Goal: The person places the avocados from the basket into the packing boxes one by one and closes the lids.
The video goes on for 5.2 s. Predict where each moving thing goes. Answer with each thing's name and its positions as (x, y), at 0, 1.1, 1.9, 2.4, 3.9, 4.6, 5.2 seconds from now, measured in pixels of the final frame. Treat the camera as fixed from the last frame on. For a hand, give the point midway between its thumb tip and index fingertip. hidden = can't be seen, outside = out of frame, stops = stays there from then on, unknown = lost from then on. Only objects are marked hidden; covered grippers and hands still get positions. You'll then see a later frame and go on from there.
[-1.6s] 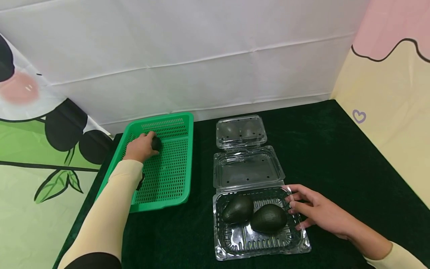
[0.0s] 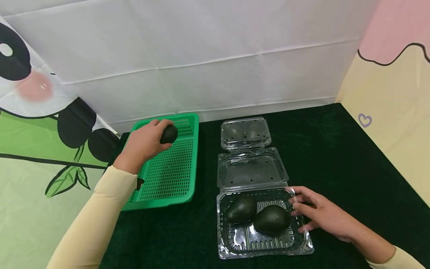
dark green avocado: (168, 134) (196, 143) (224, 178) (241, 208) (253, 239) (251, 239) (249, 236)
left hand: (166, 135) (196, 146) (224, 183) (237, 211) (248, 240) (248, 240) (248, 233)

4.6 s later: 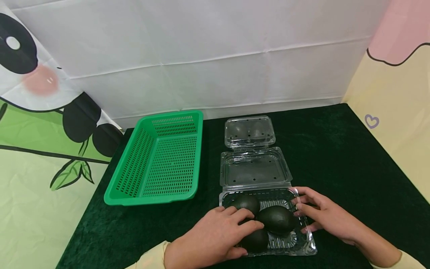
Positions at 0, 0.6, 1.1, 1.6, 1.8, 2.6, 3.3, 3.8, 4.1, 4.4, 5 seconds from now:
left hand: (250, 239) (250, 232) (245, 206) (243, 194) (239, 187) (229, 174) (227, 170) (229, 173) (230, 174) unknown
right hand: (287, 195) (287, 195) (287, 194) (290, 188) (292, 178) (285, 160) (278, 159) stops

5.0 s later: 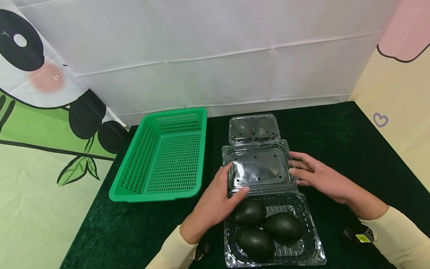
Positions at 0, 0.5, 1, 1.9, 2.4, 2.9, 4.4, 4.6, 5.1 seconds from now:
large clear plastic clamshell box: (267, 205) (267, 201) (266, 187) (264, 169) (265, 173) (265, 182) (267, 191) stops
left hand: (233, 174) (234, 169) (234, 160) (225, 144) (219, 147) (212, 155) (224, 197) (223, 198) (221, 192)
right hand: (284, 160) (286, 157) (288, 148) (293, 136) (298, 139) (307, 147) (306, 184) (306, 185) (304, 189)

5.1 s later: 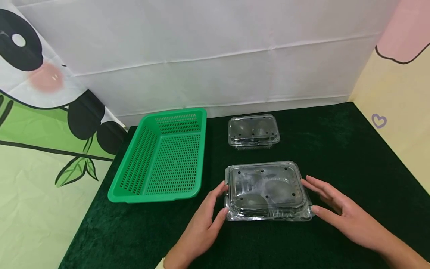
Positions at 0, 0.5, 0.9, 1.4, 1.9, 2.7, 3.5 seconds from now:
right hand: (304, 190) (302, 185) (303, 181) (299, 187) (298, 194) (297, 196) unknown

